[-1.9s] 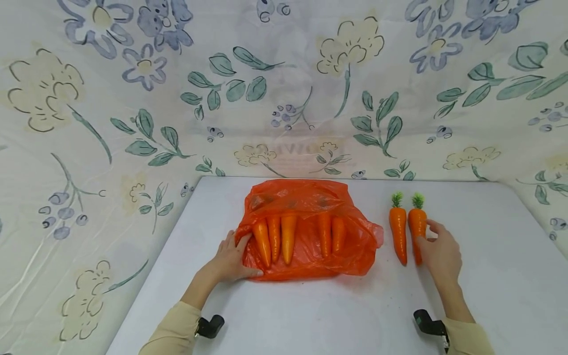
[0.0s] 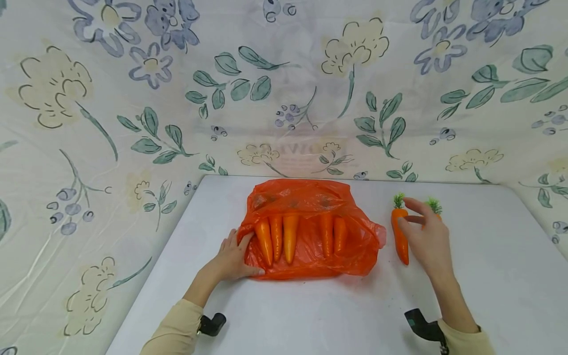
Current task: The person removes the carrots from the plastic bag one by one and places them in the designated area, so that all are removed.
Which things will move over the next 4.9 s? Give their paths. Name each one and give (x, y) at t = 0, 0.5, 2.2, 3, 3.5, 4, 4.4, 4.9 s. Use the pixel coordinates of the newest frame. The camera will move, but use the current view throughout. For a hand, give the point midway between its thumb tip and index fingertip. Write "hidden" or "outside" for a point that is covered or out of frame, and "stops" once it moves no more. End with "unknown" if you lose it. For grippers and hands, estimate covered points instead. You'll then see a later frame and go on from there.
right hand: (386, 207) (374, 207) (337, 210) (318, 221) (312, 229) (312, 229) (310, 228) (304, 229)

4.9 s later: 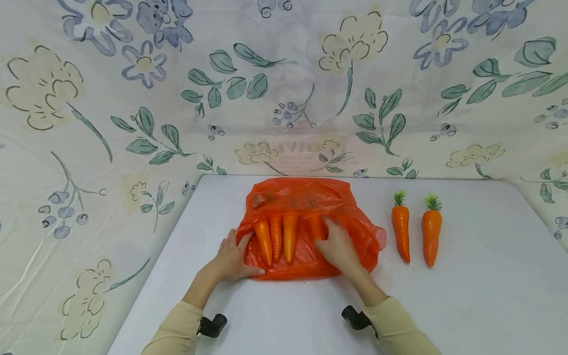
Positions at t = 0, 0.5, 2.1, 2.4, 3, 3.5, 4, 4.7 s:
right hand: (303, 228) (298, 229) (295, 233) (294, 235) (295, 235) (294, 234) stops

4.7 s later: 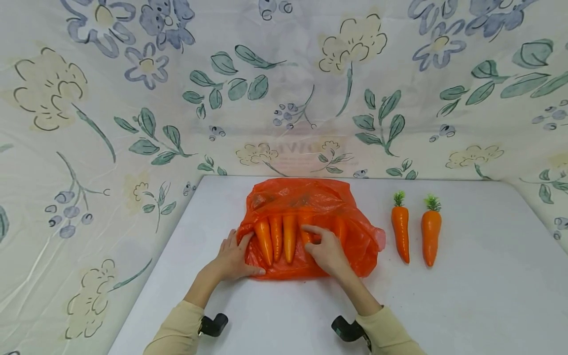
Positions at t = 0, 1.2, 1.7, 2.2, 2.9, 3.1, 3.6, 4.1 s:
orange carrot with green top: (307, 235) (297, 246) (293, 254) (287, 260) (280, 260) (279, 256) (285, 249) (296, 233)
right hand: (290, 234) (281, 252) (278, 260) (272, 267) (267, 271) (267, 268) (273, 261) (285, 245)

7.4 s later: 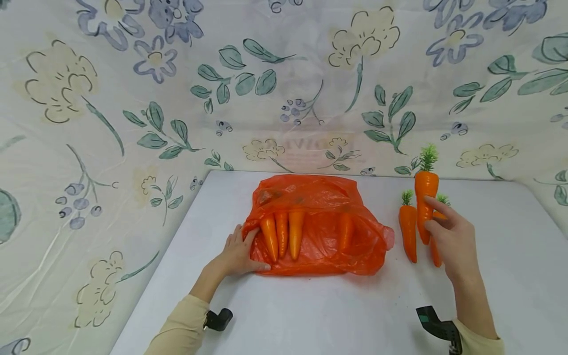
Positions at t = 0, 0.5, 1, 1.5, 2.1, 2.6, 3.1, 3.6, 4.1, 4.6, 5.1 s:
orange carrot with green top: (438, 235) (438, 235) (438, 235) (438, 235) (429, 232) (425, 232) (427, 232) (427, 232) (442, 235) (433, 233) (437, 232)
orange carrot with green top: (426, 201) (449, 209) (462, 222) (473, 229) (449, 232) (443, 231) (443, 232) (447, 233) (465, 237) (454, 235) (465, 235)
right hand: (410, 206) (431, 213) (448, 224) (457, 232) (433, 239) (424, 238) (425, 237) (427, 234) (422, 230) (408, 226) (397, 225)

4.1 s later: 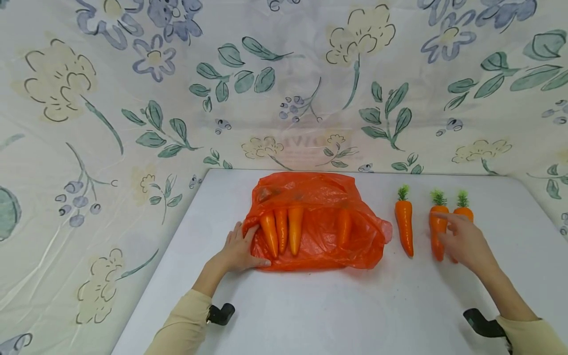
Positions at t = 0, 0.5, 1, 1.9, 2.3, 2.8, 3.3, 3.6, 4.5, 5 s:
right hand: (419, 224) (406, 221) (394, 220) (376, 212) (363, 206) (330, 208) (309, 223) (307, 226) (317, 222) (321, 221)

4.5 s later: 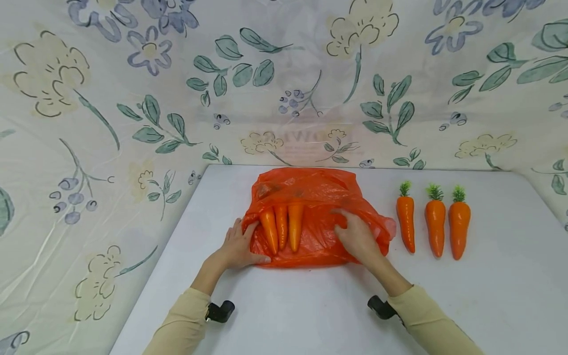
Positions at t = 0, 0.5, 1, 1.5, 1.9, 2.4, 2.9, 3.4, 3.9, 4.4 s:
orange carrot with green top: (343, 223) (342, 223) (342, 223) (341, 223) (339, 223) (331, 222) (328, 222) stops

